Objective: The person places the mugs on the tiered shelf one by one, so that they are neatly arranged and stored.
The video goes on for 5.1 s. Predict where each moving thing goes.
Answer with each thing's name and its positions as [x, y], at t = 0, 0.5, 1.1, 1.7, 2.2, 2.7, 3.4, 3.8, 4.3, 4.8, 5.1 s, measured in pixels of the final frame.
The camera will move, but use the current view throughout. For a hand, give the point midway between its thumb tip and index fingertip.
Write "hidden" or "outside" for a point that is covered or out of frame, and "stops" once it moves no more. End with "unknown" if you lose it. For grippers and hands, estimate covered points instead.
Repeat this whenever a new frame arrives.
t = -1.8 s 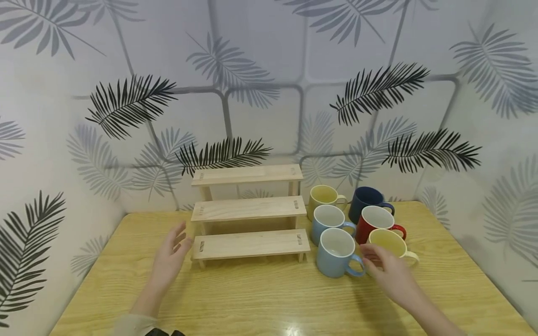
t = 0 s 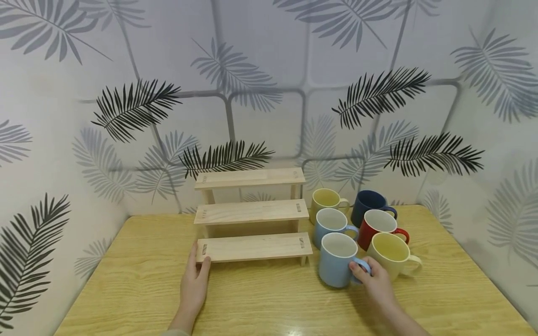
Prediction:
light blue mug: [338, 260] [325, 242] [268, 192] [219, 166] [210, 162] [214, 163] stops
right hand: [349, 259] [340, 243] [289, 193] [240, 165] [229, 159] [233, 160] [240, 161] [264, 171] [306, 195] [348, 215] [373, 224]

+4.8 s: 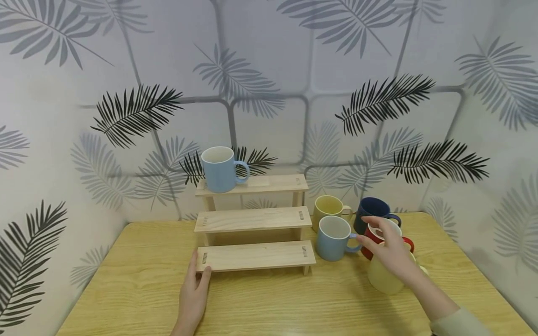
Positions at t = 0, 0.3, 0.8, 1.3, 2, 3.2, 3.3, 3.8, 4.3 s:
pale yellow mug: [386, 271] [386, 271] [386, 271] [386, 271] [390, 268] [334, 225] [326, 214] [291, 178] [276, 167]
right hand: [353, 222] [379, 232] [400, 244] [402, 257] [401, 262] [346, 209] [338, 198] [304, 163] [290, 154]

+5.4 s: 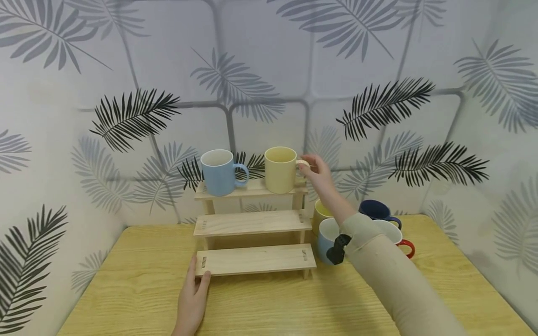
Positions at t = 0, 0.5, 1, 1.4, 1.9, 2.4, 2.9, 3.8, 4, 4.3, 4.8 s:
light blue mug: [330, 242] [330, 242] [330, 242] [334, 245] [336, 246] [338, 254] [339, 258] [255, 216] [238, 211] [224, 211] [221, 210]
right hand: [300, 162] [326, 198] [345, 225] [346, 234] [347, 243] [347, 240] [348, 241] [272, 203] [255, 199] [240, 198] [239, 198]

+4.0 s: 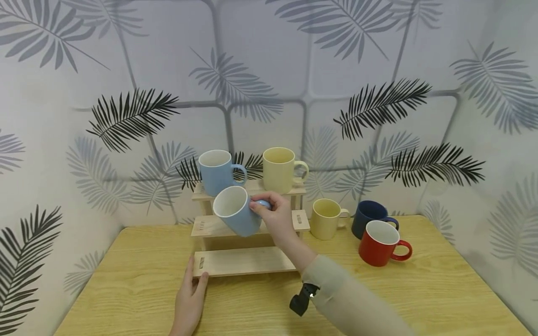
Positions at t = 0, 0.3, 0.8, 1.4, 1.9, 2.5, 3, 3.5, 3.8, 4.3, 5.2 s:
light blue mug: [237, 211] [223, 211] stops
red mug: [378, 244] [378, 244] [378, 244] [378, 244] [378, 244] [378, 244] [378, 244] [380, 246] [377, 245] [365, 253] [307, 219]
right hand: [254, 199] [239, 199] [239, 198] [247, 205] [299, 212] [355, 222] [391, 226] [389, 236] [386, 241] [367, 234] [317, 203]

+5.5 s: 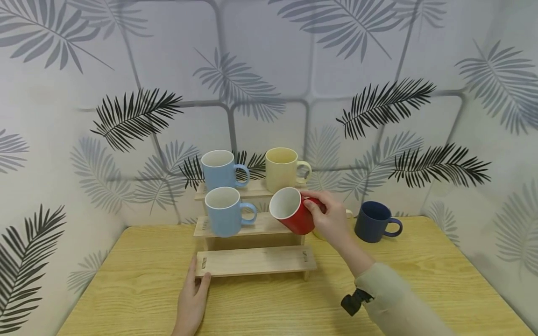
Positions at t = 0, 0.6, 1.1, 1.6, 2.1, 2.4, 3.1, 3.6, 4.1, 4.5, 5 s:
pale yellow mug: [322, 229] [322, 229] [322, 229] [322, 229] [330, 221] [328, 220] [329, 230] [342, 253] [328, 261] [290, 255] [247, 250]
right hand: [301, 196] [301, 193] [315, 193] [341, 198] [340, 212] [337, 214] [338, 221] [346, 234] [339, 242] [308, 239] [267, 232]

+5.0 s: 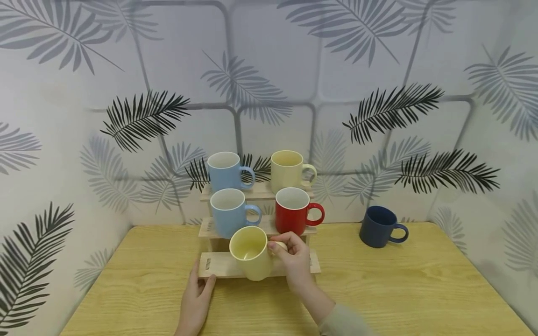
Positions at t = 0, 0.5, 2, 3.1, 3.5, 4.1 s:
pale yellow mug: [251, 253] [235, 253] stops
navy blue mug: [378, 227] [378, 227] [378, 227] [374, 227] [370, 232] [363, 240]
right hand: [272, 235] [257, 236] [335, 244] [383, 226] [375, 231] [368, 230]

